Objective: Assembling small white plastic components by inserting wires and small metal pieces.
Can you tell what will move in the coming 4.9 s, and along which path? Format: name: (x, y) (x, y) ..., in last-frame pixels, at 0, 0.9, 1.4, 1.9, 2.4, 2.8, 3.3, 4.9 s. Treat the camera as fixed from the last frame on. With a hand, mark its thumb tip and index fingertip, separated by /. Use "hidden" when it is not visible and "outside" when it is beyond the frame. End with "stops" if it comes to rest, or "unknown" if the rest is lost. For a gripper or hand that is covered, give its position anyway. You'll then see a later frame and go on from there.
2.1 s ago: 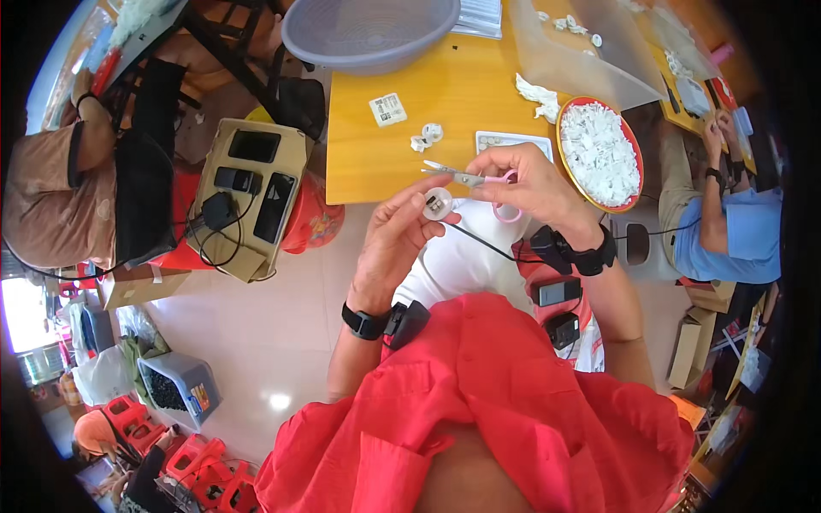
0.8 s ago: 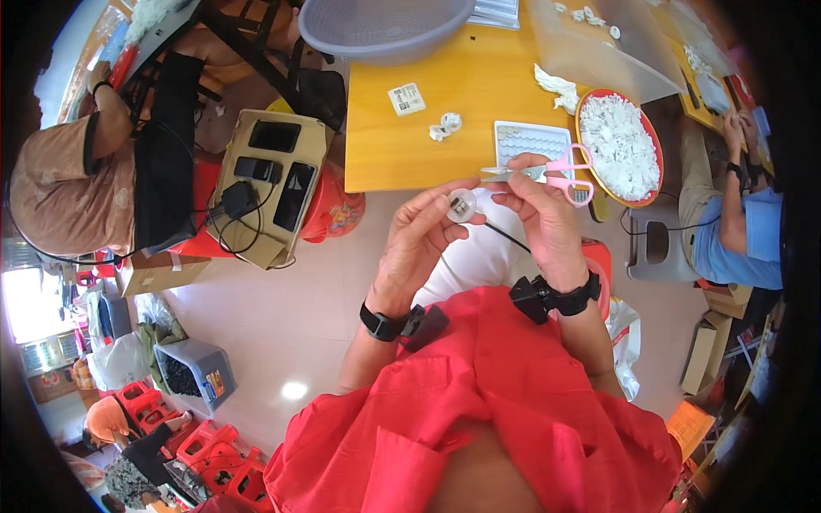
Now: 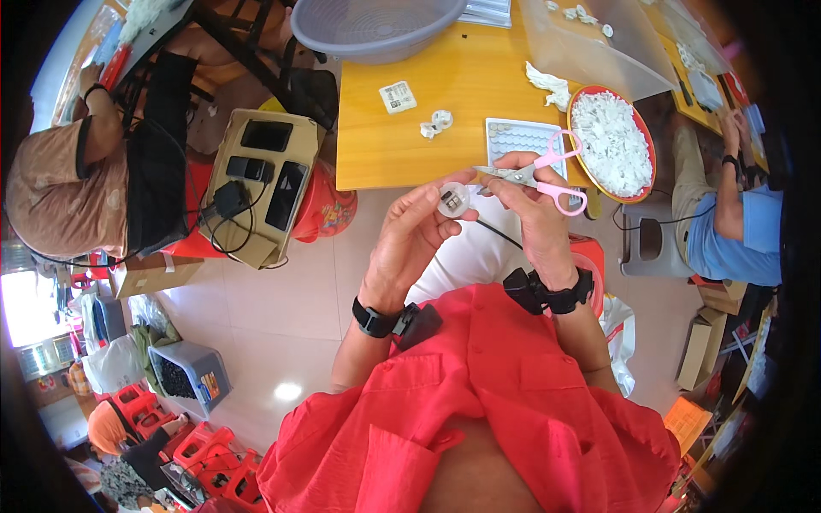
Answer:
pink-handled scissors: (529, 178) (524, 213) (509, 220) (525, 244) (546, 217) (528, 226) (510, 243) (491, 55)
round white plastic housing: (453, 199) (454, 205) (457, 212) (459, 212) (460, 217) (461, 219) (464, 223) (417, 210)
left hand: (430, 187)/(463, 176) (432, 184)/(467, 189) (443, 191)/(469, 201) (449, 191)/(469, 202) (441, 189)/(476, 204) (444, 196)/(475, 206) (454, 201)/(478, 210) (395, 200)/(422, 194)
right hand: (497, 184)/(499, 167) (487, 223)/(483, 209) (487, 223)/(481, 216) (501, 243)/(494, 235) (505, 224)/(504, 215) (491, 233)/(490, 224) (494, 234)/(485, 232) (449, 124)/(441, 110)

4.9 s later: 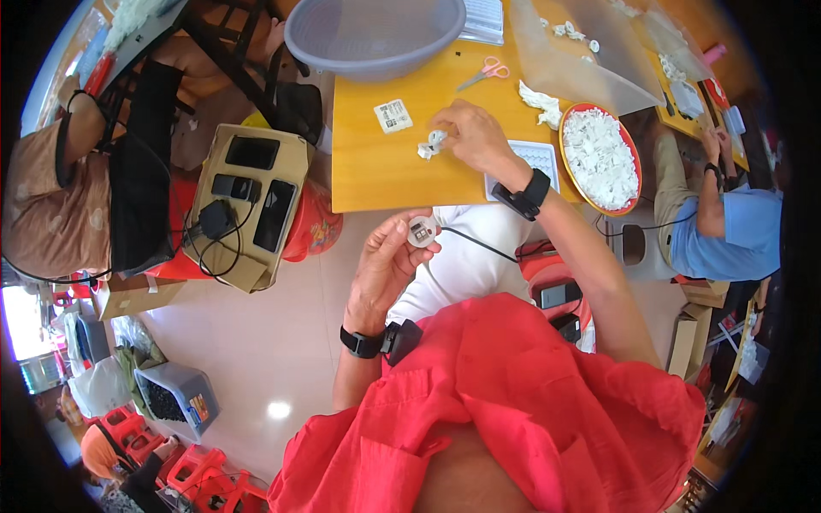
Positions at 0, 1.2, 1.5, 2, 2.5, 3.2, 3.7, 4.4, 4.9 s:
round white plastic housing: (421, 231) (485, 209) (485, 210) (460, 212) (455, 211) (469, 209) (469, 213) stops
small white plastic cover: hidden hidden hidden hidden hidden hidden (602, 166) (502, 198) (479, 205)
left hand: (399, 222)/(425, 215) (471, 211)/(483, 193) (465, 216)/(475, 196) (443, 212)/(455, 196) (438, 209)/(448, 194) (453, 209)/(461, 194) (452, 211)/(462, 197) (458, 208)/(469, 192) (459, 211)/(468, 193)
right hand: (445, 142)/(437, 128) (527, 216)/(526, 196) (490, 228)/(495, 191) (505, 221)/(507, 193) (613, 177)/(613, 172) (588, 173)/(593, 166) (606, 163)/(601, 157) (511, 201)/(506, 188) (490, 212)/(486, 199)

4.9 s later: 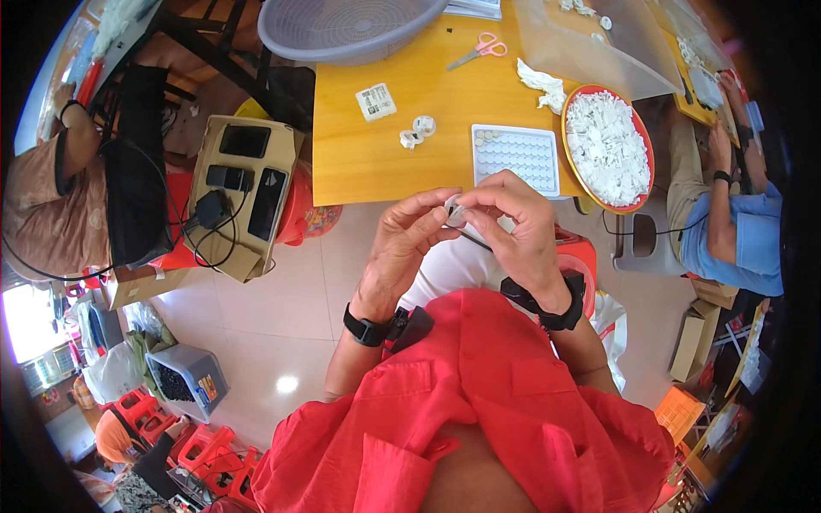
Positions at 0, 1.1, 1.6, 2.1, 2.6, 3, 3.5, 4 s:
round white plastic housing: (454, 213) (457, 203) (457, 207) (451, 204) (450, 204) (453, 197) (445, 184) (429, 183)
left hand: (437, 211)/(449, 190) (446, 202)/(457, 188) (456, 211)/(463, 196) (443, 206)/(450, 194) (444, 212)/(446, 188) (438, 207)/(448, 186) (435, 195)/(439, 174) (425, 185)/(428, 172)
right hand: (470, 214)/(465, 200) (467, 205)/(473, 189) (467, 206)/(470, 201) (453, 206)/(457, 202) (459, 204)/(462, 194) (463, 200)/(461, 189) (457, 184)/(456, 177) (440, 185)/(443, 178)

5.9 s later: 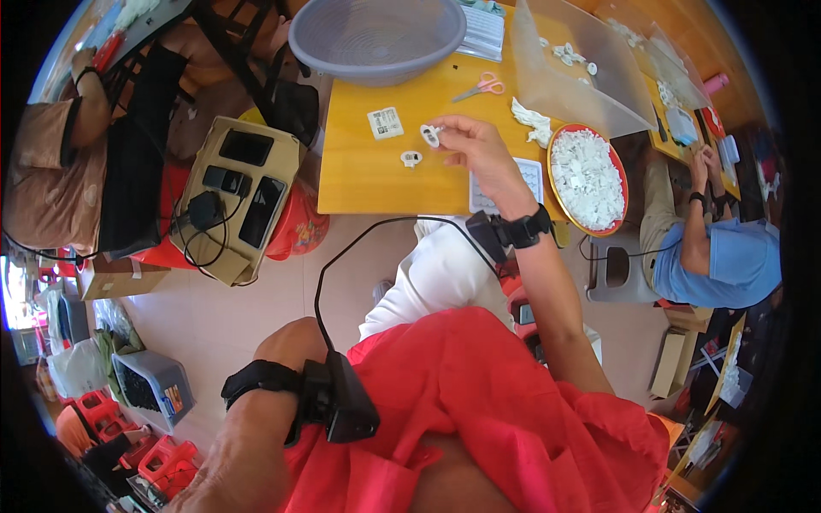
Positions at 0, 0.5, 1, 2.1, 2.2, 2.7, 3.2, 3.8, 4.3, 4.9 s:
round white plastic housing: (431, 135) (438, 186) (299, 148) (360, 182) (375, 195) (424, 212) (445, 220) (443, 221) (440, 219) (450, 221)
right hand: (440, 135)/(431, 127) (455, 184)/(436, 174) (459, 192)/(451, 199) (488, 160)/(489, 159) (488, 162)/(488, 160) (479, 186)/(476, 179) (458, 223)/(460, 215) (456, 226)/(456, 220) (457, 232)/(451, 219) (460, 223)/(463, 215)

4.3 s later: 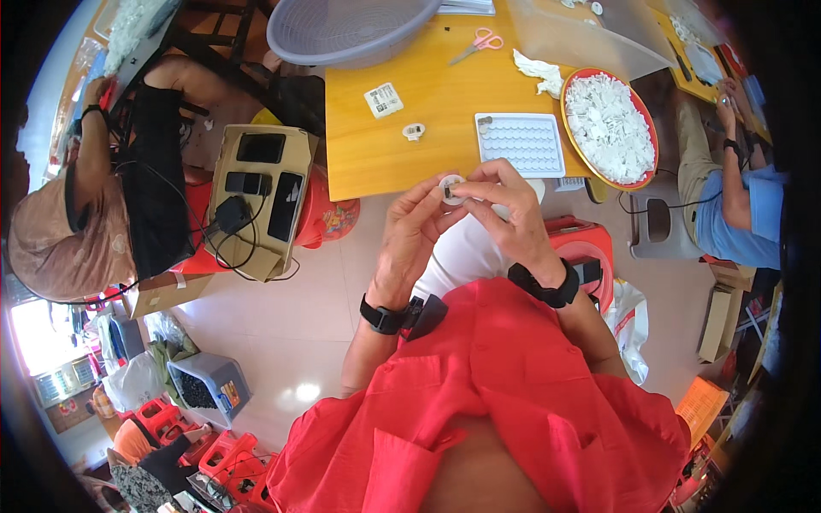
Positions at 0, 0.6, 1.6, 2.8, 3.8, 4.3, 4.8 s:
round white plastic housing: (452, 190) (461, 191) (464, 195) (450, 195) (458, 197) (464, 197) (472, 203)
left hand: (439, 189)/(455, 175) (447, 192)/(462, 176) (454, 198)/(463, 181) (433, 196)/(447, 182) (450, 194)/(460, 181) (452, 197)/(464, 183) (461, 202)/(473, 188)
right hand: (473, 202)/(463, 188) (474, 192)/(476, 183) (475, 200)/(477, 195) (500, 122)/(497, 121) (473, 201)/(465, 189) (474, 198)/(472, 191) (478, 202)/(481, 198)

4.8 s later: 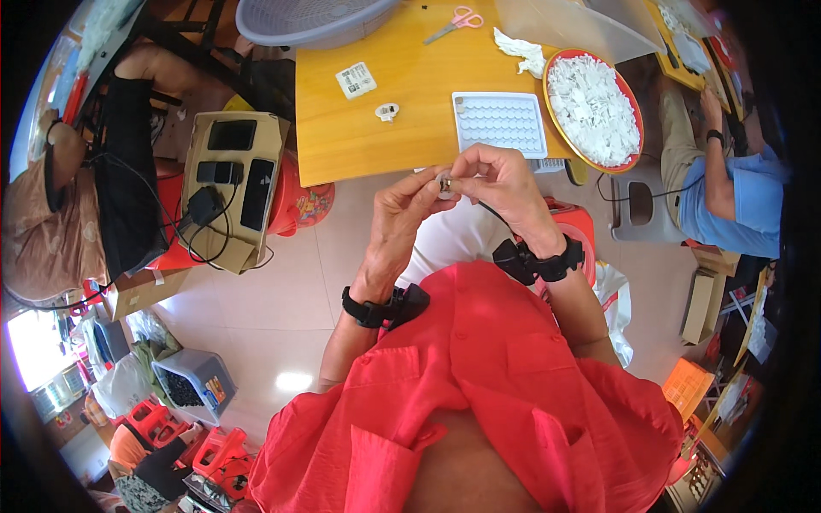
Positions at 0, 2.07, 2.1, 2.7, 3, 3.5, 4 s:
round white plastic housing: (446, 185) (373, 173) (373, 174) (383, 180) (393, 178) stops
small white plastic piece with dark center: (386, 112) (389, 111) (389, 112) (405, 96) stops
left hand: (435, 184)/(448, 169) (362, 180)/(372, 162) (362, 179)/(372, 161) (367, 182)/(376, 166) (377, 181)/(386, 166) (387, 180)/(395, 163) (380, 184)/(389, 167)
right hand: (453, 184)/(456, 180) (406, 126)/(404, 108) (401, 125)/(397, 107) (478, 135)/(482, 121) (589, 112)/(594, 104) (581, 100)/(581, 96) (587, 101)/(581, 91)

